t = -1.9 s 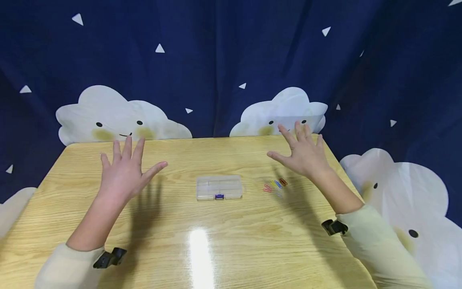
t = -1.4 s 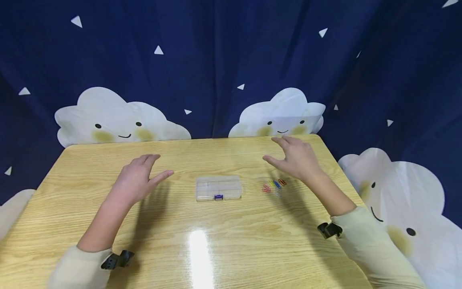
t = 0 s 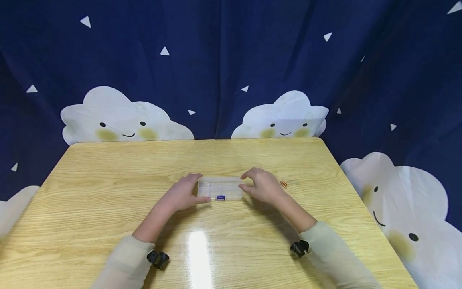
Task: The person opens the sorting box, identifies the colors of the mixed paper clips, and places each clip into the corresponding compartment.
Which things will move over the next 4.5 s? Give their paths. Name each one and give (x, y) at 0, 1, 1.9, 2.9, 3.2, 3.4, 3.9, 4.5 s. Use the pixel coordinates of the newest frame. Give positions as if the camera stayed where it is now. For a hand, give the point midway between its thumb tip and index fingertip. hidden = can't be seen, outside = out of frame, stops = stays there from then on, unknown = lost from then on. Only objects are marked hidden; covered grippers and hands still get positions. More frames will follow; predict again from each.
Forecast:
right hand: (243, 183) (226, 197) (224, 195) (223, 199) (223, 201) (223, 202) (227, 199) (237, 191)

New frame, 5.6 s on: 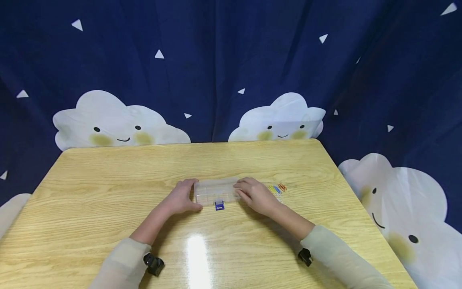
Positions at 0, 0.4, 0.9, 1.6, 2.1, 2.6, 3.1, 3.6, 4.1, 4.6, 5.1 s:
right hand: (237, 189) (237, 191) (237, 187) (238, 178) (238, 170) (236, 163) (235, 161) (235, 159) (239, 160) (257, 160) (274, 165)

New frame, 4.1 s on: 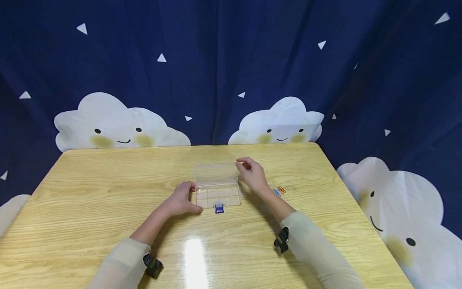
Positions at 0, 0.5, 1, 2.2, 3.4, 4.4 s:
right hand: (239, 162) (257, 162) (273, 167) (287, 188) stops

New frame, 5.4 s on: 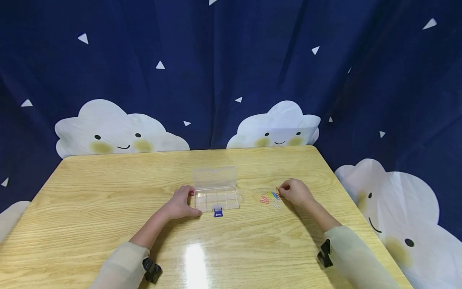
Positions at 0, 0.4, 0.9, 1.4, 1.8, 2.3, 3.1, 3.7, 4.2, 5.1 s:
red paper clip: (278, 189) (276, 187) (271, 186) (261, 189) (253, 190) (237, 193) (219, 194) (205, 199) (201, 202) (200, 207)
right hand: (281, 190) (280, 187) (274, 188) (265, 190) (257, 192) (242, 194) (223, 195) (209, 199) (204, 202) (209, 199)

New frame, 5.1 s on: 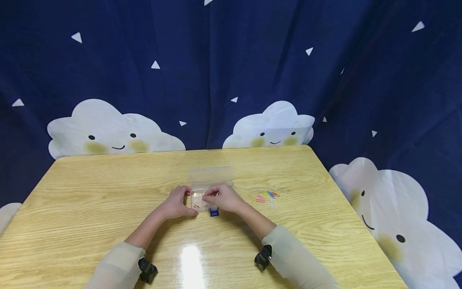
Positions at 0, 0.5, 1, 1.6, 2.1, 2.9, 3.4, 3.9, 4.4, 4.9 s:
right hand: (205, 199) (220, 195) (239, 191) (261, 188) (275, 190) (277, 194) (277, 193) (277, 193) (277, 192) (274, 192)

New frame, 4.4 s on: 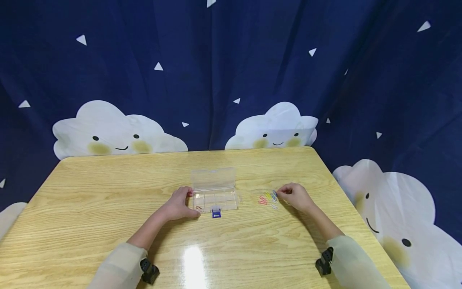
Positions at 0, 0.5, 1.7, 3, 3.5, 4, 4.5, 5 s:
red paper clip: (277, 192) (274, 191) (262, 191) (246, 193) (238, 195) (231, 196) (223, 200) (213, 202)
right hand: (279, 194) (276, 193) (266, 192) (249, 194) (242, 195) (234, 197) (227, 200) (216, 203)

